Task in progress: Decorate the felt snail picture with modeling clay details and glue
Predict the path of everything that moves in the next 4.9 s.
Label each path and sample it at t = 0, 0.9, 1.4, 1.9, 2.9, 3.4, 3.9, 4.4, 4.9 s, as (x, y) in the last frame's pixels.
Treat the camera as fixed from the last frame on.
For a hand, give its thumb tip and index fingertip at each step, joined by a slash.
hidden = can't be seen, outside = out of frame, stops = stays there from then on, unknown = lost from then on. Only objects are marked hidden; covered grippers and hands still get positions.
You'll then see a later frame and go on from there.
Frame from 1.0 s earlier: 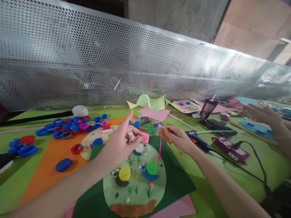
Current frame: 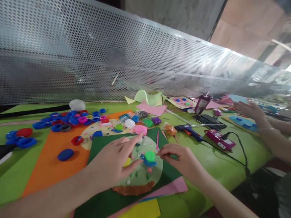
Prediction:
left hand: (139, 156)/(145, 133) (102, 172)/(116, 167) (95, 186)/(109, 176) (92, 187)/(114, 176) (94, 184)/(113, 178) (93, 185)/(113, 177) (95, 183)/(114, 177) stops
right hand: (163, 155)/(157, 158) (158, 184)/(149, 166) (165, 192)/(153, 173) (169, 182)/(153, 168) (172, 182)/(159, 177) (174, 181)/(160, 171) (168, 184)/(156, 168) (170, 184)/(158, 170) (172, 185)/(160, 171)

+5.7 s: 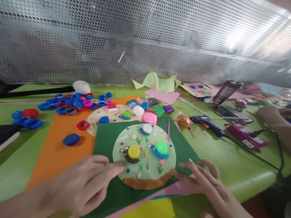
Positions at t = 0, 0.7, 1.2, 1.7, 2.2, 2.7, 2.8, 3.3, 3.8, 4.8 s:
dark blue hot glue gun: (206, 122) (206, 122) (206, 122) (206, 122) (206, 122) (206, 122) (205, 121) (212, 115) (217, 102) (199, 124)
round pale green snail picture: (144, 156) (143, 156) (142, 148) (143, 148) stops
dark green sheet: (142, 158) (141, 158) (140, 148) stops
left hand: (102, 173)/(123, 169) (103, 175)/(123, 170) (100, 167)/(120, 160) (98, 166)/(118, 160) (99, 167)/(120, 160) (101, 163)/(118, 159) (101, 162)/(118, 158) (102, 163)/(118, 160) (128, 142)/(136, 137) (154, 163)/(155, 162)
right hand: outside/(193, 169) outside/(181, 177) (170, 185)/(146, 151) (170, 174)/(150, 165) (180, 172)/(159, 160) (211, 125)/(213, 122) (208, 126)/(211, 125) (211, 122)/(210, 122) (215, 111)/(215, 109) (199, 140)/(193, 139)

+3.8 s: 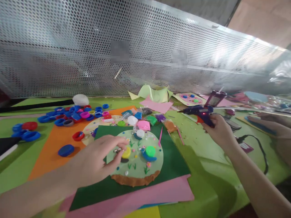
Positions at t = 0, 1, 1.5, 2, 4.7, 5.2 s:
dark blue hot glue gun: (201, 112) (179, 133) (181, 144) (182, 155) hidden hidden
left hand: (119, 151)/(126, 146) (144, 172)/(145, 171) (142, 168)/(143, 173) (142, 171)/(150, 163) (144, 168)/(150, 159) (136, 167)/(147, 157)
right hand: (202, 120)/(202, 118) (185, 147)/(181, 147) unknown

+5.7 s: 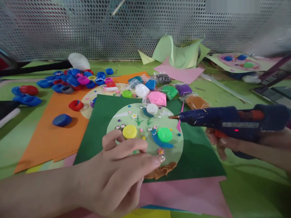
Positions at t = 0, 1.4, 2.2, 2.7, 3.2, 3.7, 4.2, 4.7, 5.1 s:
dark blue hot glue gun: hidden (241, 103) (266, 78) (236, 95) (237, 97) stops
left hand: (133, 163)/(152, 161) (134, 169)/(157, 165) (133, 175)/(157, 169) (137, 175)/(164, 165) (115, 176)/(130, 159) (108, 172)/(134, 160) (111, 173)/(137, 160) (113, 175)/(139, 160) (112, 177)/(138, 162)

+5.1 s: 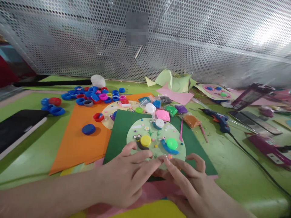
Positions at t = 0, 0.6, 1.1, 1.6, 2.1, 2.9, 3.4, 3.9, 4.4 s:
right hand: (174, 185)/(164, 160) (184, 185)/(171, 166) (192, 184)/(180, 168) (199, 181)/(188, 161) (196, 190)/(186, 163) (199, 180)/(198, 153) (200, 185)/(200, 156) (198, 185)/(191, 162) (202, 187)/(207, 159)

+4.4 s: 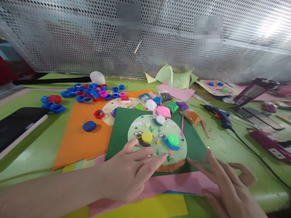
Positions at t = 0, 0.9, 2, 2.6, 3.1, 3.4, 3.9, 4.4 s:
left hand: (142, 167)/(163, 158) (144, 169)/(164, 158) (148, 168)/(161, 162) (169, 195)/(180, 194) (168, 196)/(178, 178) (162, 189)/(171, 172) (166, 190)/(175, 176) (159, 190)/(168, 175)
right hand: (203, 181)/(208, 154) (191, 198)/(180, 176) (205, 197)/(179, 167) (195, 154)/(181, 144) (197, 159)/(180, 150) (199, 159)/(182, 150) (201, 166)/(182, 157) (200, 163)/(185, 152)

